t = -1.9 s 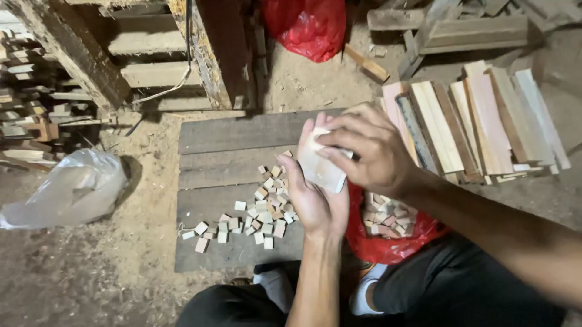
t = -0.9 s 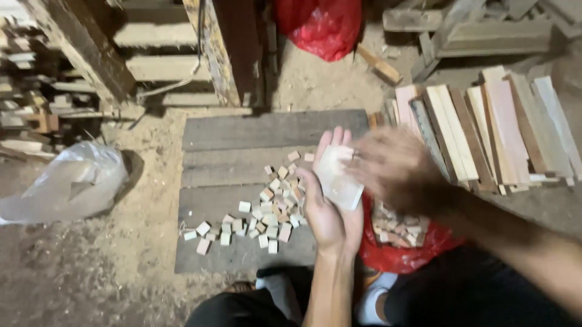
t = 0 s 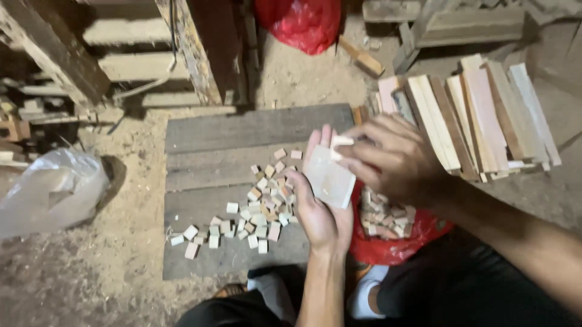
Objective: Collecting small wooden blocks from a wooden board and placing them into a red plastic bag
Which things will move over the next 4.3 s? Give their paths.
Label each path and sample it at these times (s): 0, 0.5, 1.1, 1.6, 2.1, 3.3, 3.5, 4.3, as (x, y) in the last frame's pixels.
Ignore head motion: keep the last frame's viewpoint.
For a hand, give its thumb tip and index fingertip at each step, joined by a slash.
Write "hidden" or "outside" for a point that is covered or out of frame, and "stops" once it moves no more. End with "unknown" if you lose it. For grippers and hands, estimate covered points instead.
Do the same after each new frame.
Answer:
small pale wooden block: (342, 146) (334, 171) (345, 151) (338, 167) (348, 153) (337, 167) (330, 183) (350, 151)
left hand: (285, 171)/(314, 132) (285, 171)/(314, 135) (295, 175)/(322, 139) stops
right hand: (345, 157)/(347, 152) (336, 181)/(332, 166) (341, 167)/(339, 158) (340, 180)/(339, 175) (357, 173)/(338, 162) (336, 180)/(335, 177) (334, 205)/(325, 195) (353, 168)/(352, 156)

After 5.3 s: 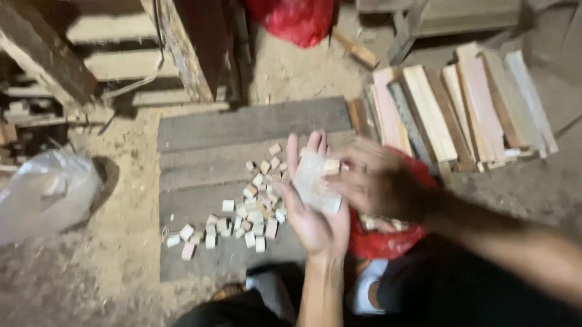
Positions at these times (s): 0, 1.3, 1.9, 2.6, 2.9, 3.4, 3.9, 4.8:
small pale wooden block: (332, 169) (338, 173) (326, 178) (326, 183) (334, 179) (328, 193) (328, 194) (327, 163)
right hand: (332, 185)/(331, 176) (346, 183)/(344, 161) (335, 199)/(325, 188) (337, 201)/(329, 184) (340, 196)/(328, 182) (330, 203)/(330, 187) (333, 209)/(337, 204) (324, 179)/(323, 167)

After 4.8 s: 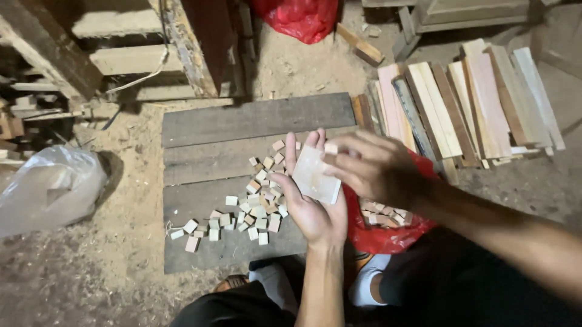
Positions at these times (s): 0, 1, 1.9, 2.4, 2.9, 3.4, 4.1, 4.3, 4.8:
square piece of pale sandpaper: (317, 174) (307, 177) (251, 179) (284, 165) (355, 165) (364, 178) (327, 173) (307, 178) (302, 184)
small pale wooden block: (331, 153) (342, 143) hidden hidden hidden hidden hidden hidden hidden
small pale wooden block: hidden hidden hidden hidden hidden hidden (344, 171) (318, 195) (302, 158)
left hand: (270, 174)/(292, 133) (254, 179)/(276, 132) (206, 190)/(216, 154) (238, 168)/(253, 129) (315, 153)/(336, 125) (327, 167)/(346, 140) (278, 172)/(299, 128) (261, 180)/(284, 135) (256, 187)/(277, 142)
right hand: (328, 168)/(327, 156) (356, 137)/(336, 132) (289, 169)/(283, 161) (329, 150)/(322, 141) (375, 170)/(368, 162) (364, 195)/(363, 189) (347, 188)/(350, 170) (322, 202)/(312, 188) (302, 175)/(305, 166)

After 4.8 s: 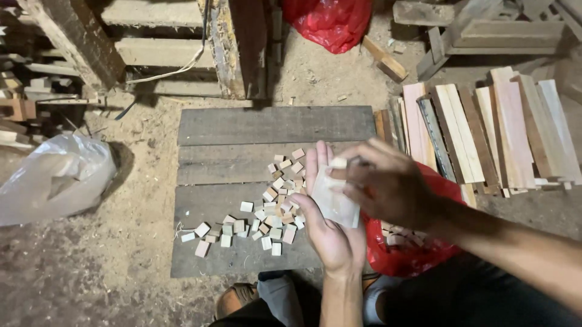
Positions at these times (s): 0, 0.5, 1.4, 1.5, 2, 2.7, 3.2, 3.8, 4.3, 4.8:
small pale wooden block: (337, 169) (335, 164) (342, 166) (327, 208) (329, 189) (333, 171) (344, 161) (343, 176) (339, 196) (333, 199)
left hand: (290, 196)/(311, 150) (297, 198)/(324, 152) (291, 201)/(323, 151) (287, 202)/(318, 153) (288, 199)/(317, 153) (286, 190)/(315, 147) (296, 192)/(321, 148) stops
right hand: (336, 187)/(339, 177) (333, 179)/(330, 167) (347, 191)/(346, 183) (327, 222)/(320, 217) (333, 206)/(321, 197) (335, 185)/(329, 180) (346, 168)/(340, 151) (345, 172)/(337, 169) (339, 208)/(334, 187) (332, 207)/(339, 201)

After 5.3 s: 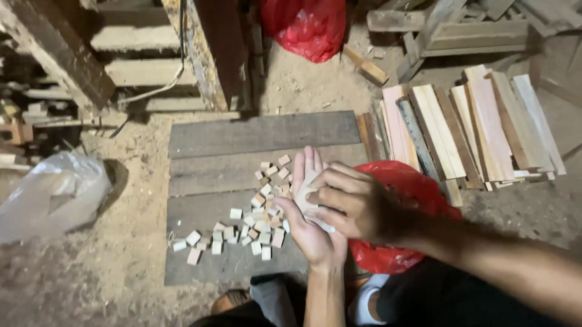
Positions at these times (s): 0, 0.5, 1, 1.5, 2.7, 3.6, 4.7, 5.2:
square piece of pale sandpaper: (316, 201) (321, 199) (321, 198) (322, 199) (329, 197) (325, 201) (319, 204) (325, 203)
small pale wooden block: (312, 202) (316, 187) (315, 171) (315, 185) (328, 168) (316, 194) hidden (317, 189)
left hand: (271, 200)/(298, 154) (274, 198)/(302, 153) (271, 198)/(297, 153) (273, 196)/(300, 152) (281, 196)/(307, 154) (279, 195)/(306, 158) (275, 197)/(298, 157) (282, 196)/(304, 155)
right hand: (308, 209)/(314, 204) (318, 193)/(323, 187) (315, 174)/(320, 170) (318, 187)/(326, 178) (340, 177)/(331, 164) (319, 198)/(310, 193) (311, 212)/(311, 210) (318, 199)/(314, 180)

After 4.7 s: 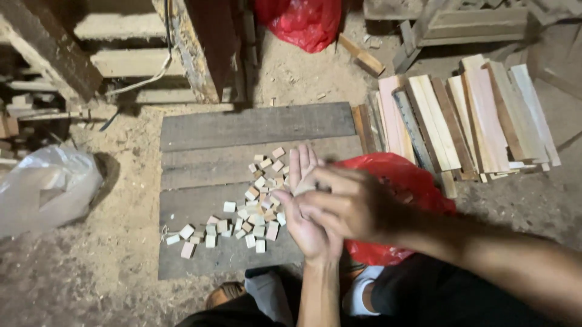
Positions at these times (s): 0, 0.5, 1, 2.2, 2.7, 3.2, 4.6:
square piece of pale sandpaper: (314, 198) (319, 197) (321, 194) (313, 199) (310, 199) (300, 199) (298, 195)
small pale wooden block: hidden (311, 183) (314, 171) hidden (313, 163) (311, 190) (309, 204)
left hand: (269, 192)/(292, 150) (276, 190)/(299, 149) (275, 190)/(297, 149) (268, 193)/(295, 149) (263, 194)/(289, 148) (253, 198)/(278, 152) (250, 196)/(277, 149)
right hand: (306, 207)/(305, 204) (313, 193)/(308, 174) (315, 175)/(317, 169) (316, 208)/(305, 199) (314, 179)/(308, 168) (306, 201)/(303, 195) (315, 227)/(303, 215)

